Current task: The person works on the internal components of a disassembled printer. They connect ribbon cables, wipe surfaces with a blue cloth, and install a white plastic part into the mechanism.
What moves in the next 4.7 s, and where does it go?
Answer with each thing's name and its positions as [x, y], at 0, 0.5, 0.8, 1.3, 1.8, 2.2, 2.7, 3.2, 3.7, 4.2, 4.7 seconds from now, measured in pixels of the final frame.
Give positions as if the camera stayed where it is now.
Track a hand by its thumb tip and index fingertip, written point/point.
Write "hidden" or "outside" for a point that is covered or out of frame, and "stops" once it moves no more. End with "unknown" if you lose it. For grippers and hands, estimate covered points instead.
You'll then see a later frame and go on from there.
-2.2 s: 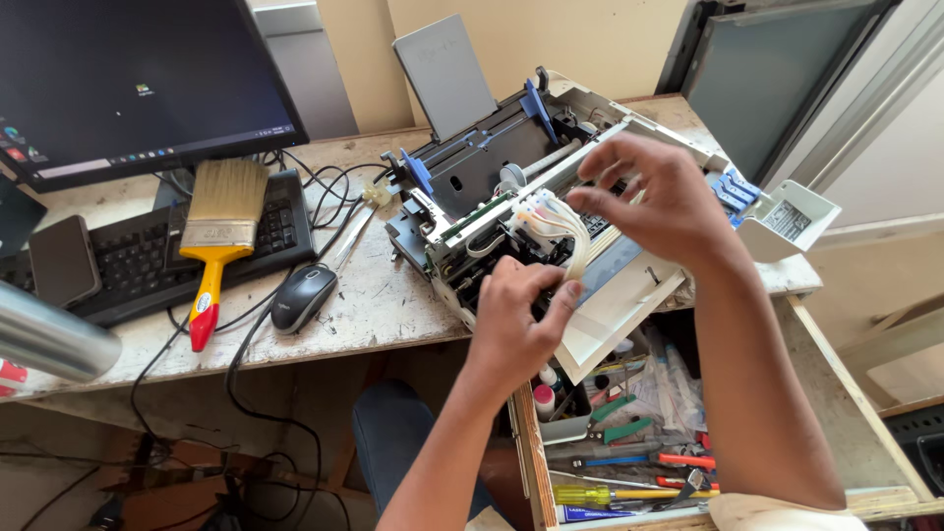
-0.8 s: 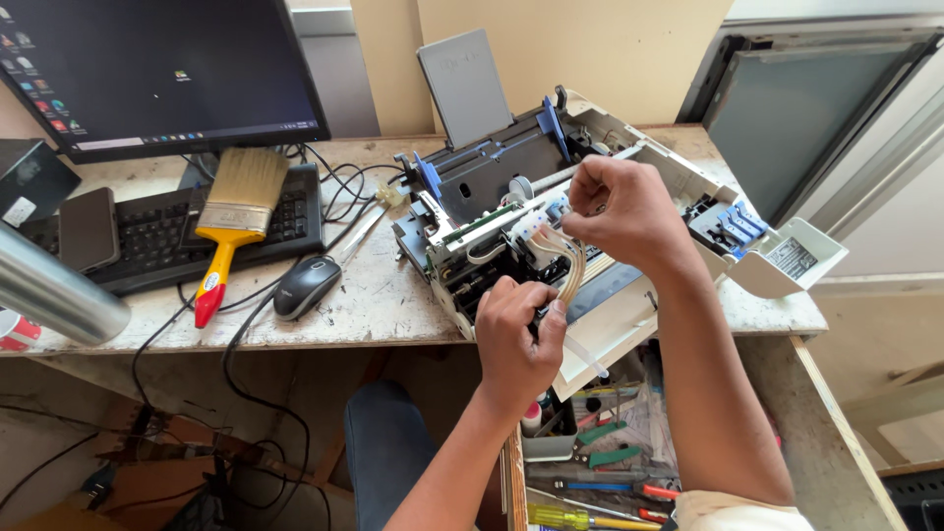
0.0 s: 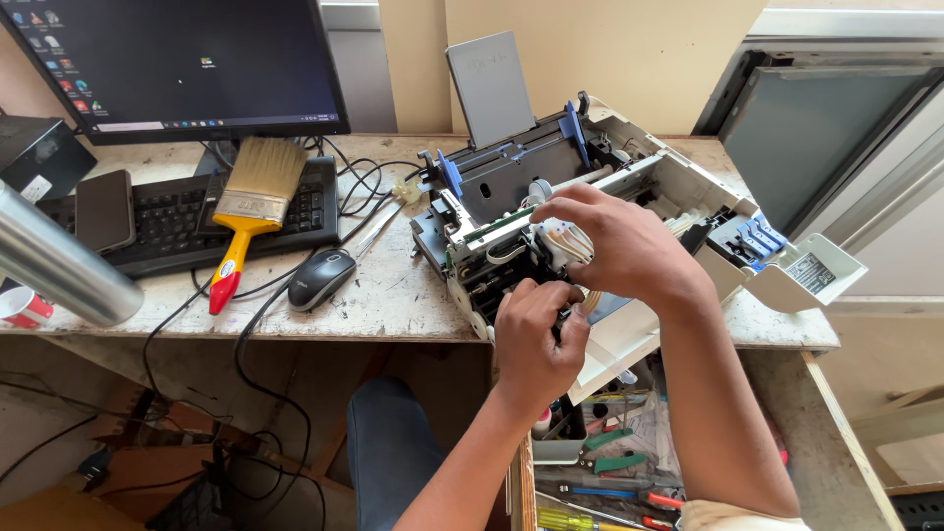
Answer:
bundle of white ink tubes: [584, 254] [588, 253] [590, 256] [589, 258] [590, 259] [591, 259] [591, 259] [590, 258] [593, 260] [596, 275] [596, 277]
right hand: [584, 274]/[540, 221] [574, 262]/[540, 217] [573, 269]/[543, 222] [571, 273]/[537, 223] [571, 270]/[535, 223] [572, 272]/[537, 223] [568, 276]/[535, 227] [574, 272]/[537, 220] [573, 274]/[538, 229] [556, 251]/[545, 213] [561, 240]/[552, 213]

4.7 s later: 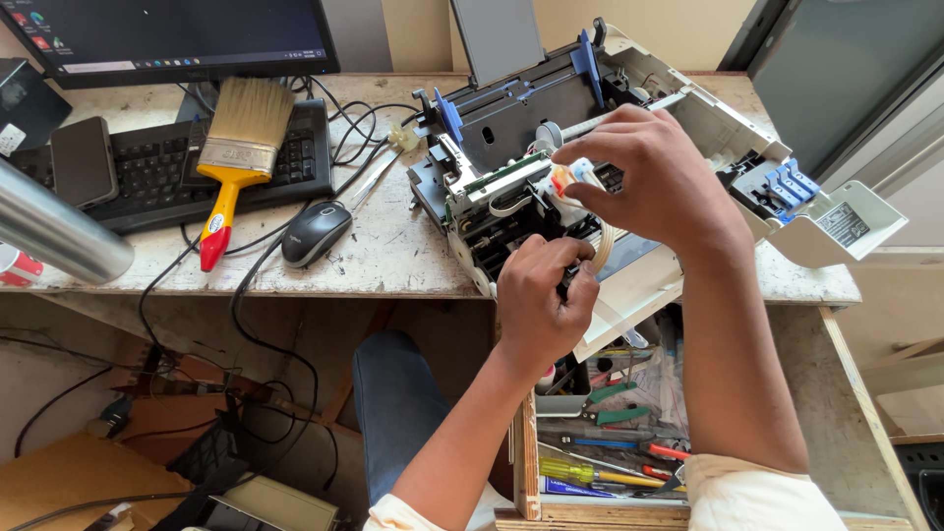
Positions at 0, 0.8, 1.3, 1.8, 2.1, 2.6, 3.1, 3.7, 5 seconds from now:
right hand: [569, 189]/[559, 158] [576, 188]/[564, 162] [563, 192]/[554, 172] [556, 197]/[552, 163] [567, 193]/[558, 168] [576, 195]/[579, 182] [579, 193]/[574, 167] [573, 200]/[562, 175] [595, 185]/[588, 169]

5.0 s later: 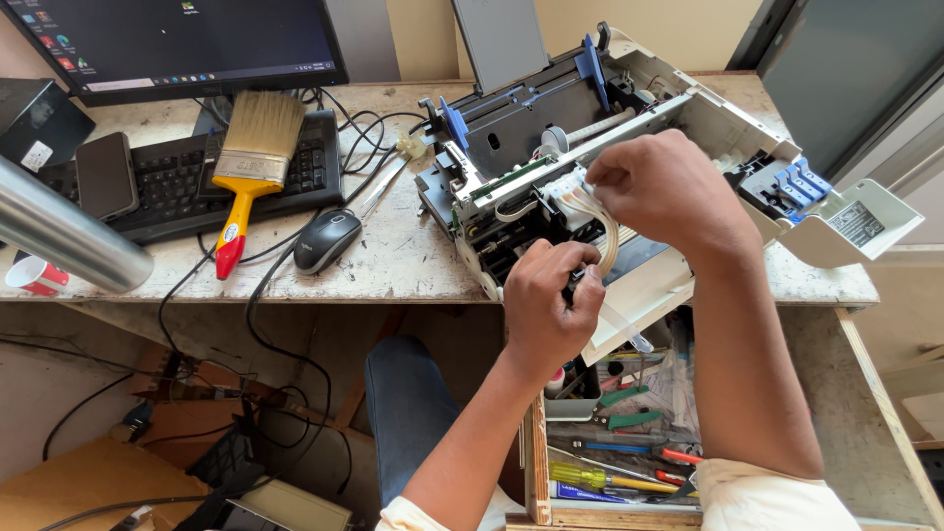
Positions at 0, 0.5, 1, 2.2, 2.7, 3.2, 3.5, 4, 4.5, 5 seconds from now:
bundle of white ink tubes: [608, 226] [608, 222] [608, 223] [605, 249] [607, 245] [607, 241] [614, 236] stops
right hand: [601, 189]/[594, 173] [614, 181]/[586, 166] [608, 176]/[580, 164] [601, 190]/[568, 196] [598, 203]/[566, 197] [591, 234]/[607, 181] [604, 225]/[619, 188] [600, 216]/[614, 197] [600, 217]/[620, 191] [601, 221]/[611, 190]

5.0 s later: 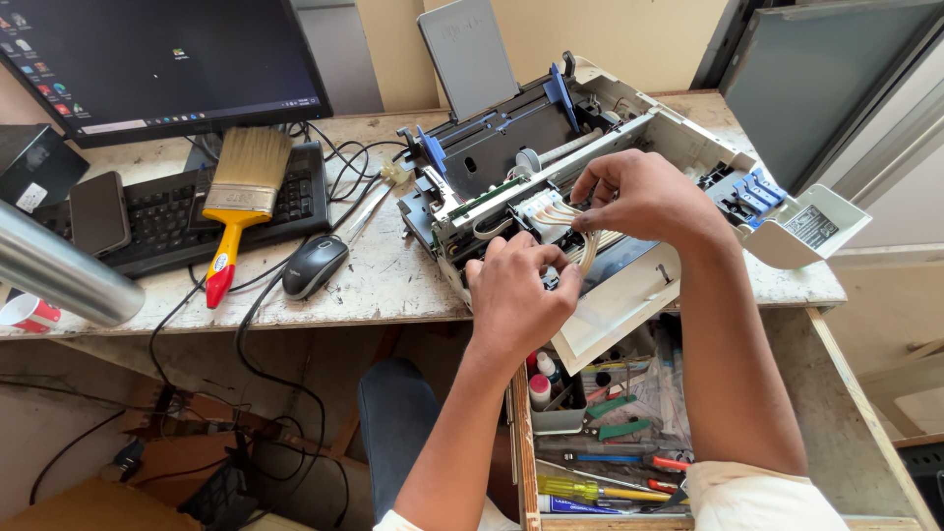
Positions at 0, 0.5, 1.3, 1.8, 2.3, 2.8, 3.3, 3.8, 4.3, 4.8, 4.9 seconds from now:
left hand: [570, 273]/[565, 277] [564, 271]/[560, 277] [567, 263]/[569, 266] [558, 271]/[553, 279] [580, 273]/[559, 267] [565, 261]/[562, 268] [563, 263]/[563, 259] [560, 258]/[558, 262] [542, 256]/[546, 259] [538, 248]/[540, 250] [538, 249]/[543, 254]
right hand: [575, 231]/[583, 201] [579, 225]/[586, 215] [579, 222]/[575, 211] [577, 226]/[583, 215] [583, 228]/[587, 218] [582, 223]/[587, 220] [583, 226]/[608, 206] [589, 221]/[593, 214] [581, 237]/[604, 217] [582, 239]/[599, 224] [582, 242]/[606, 221]

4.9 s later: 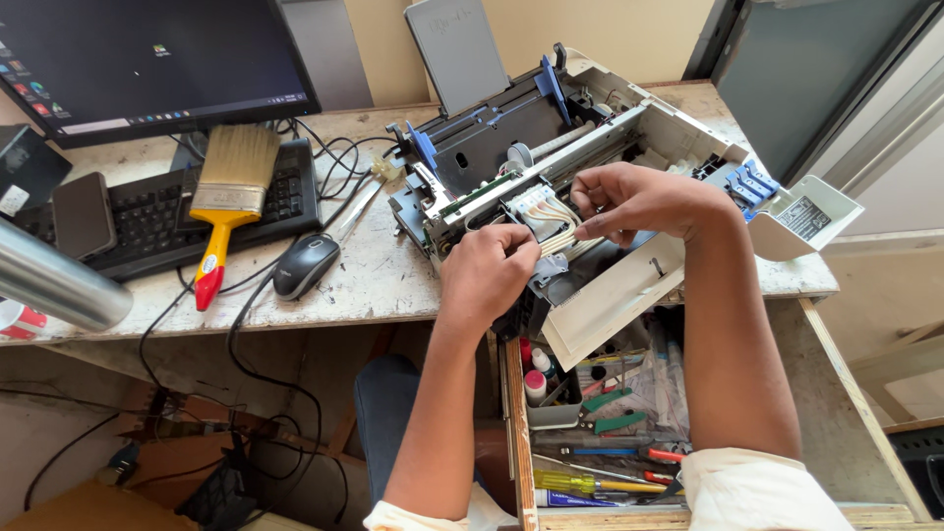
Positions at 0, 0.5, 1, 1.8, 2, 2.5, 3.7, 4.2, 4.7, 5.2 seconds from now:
bundle of white ink tubes: [565, 232] [564, 229] [566, 229] [573, 229] [576, 230] [573, 231] [570, 234] [572, 229] [552, 250] [565, 220]
left hand: [531, 245]/[536, 250] [525, 246]/[530, 245] [536, 242]/[542, 245] [534, 244]/[538, 243] [535, 244]/[540, 243] [535, 244]/[541, 244] [538, 248]/[542, 250] [532, 248]/[540, 250] [533, 236]/[534, 242] [564, 251]/[554, 235]
right hand: [576, 238]/[600, 216] [582, 214]/[578, 207] [579, 214]/[573, 210] [579, 218]/[595, 213] [595, 223]/[587, 216] [585, 217]/[591, 214] [581, 226]/[595, 218] [581, 215]/[600, 210] [560, 250]/[556, 240] [584, 225]/[578, 215]

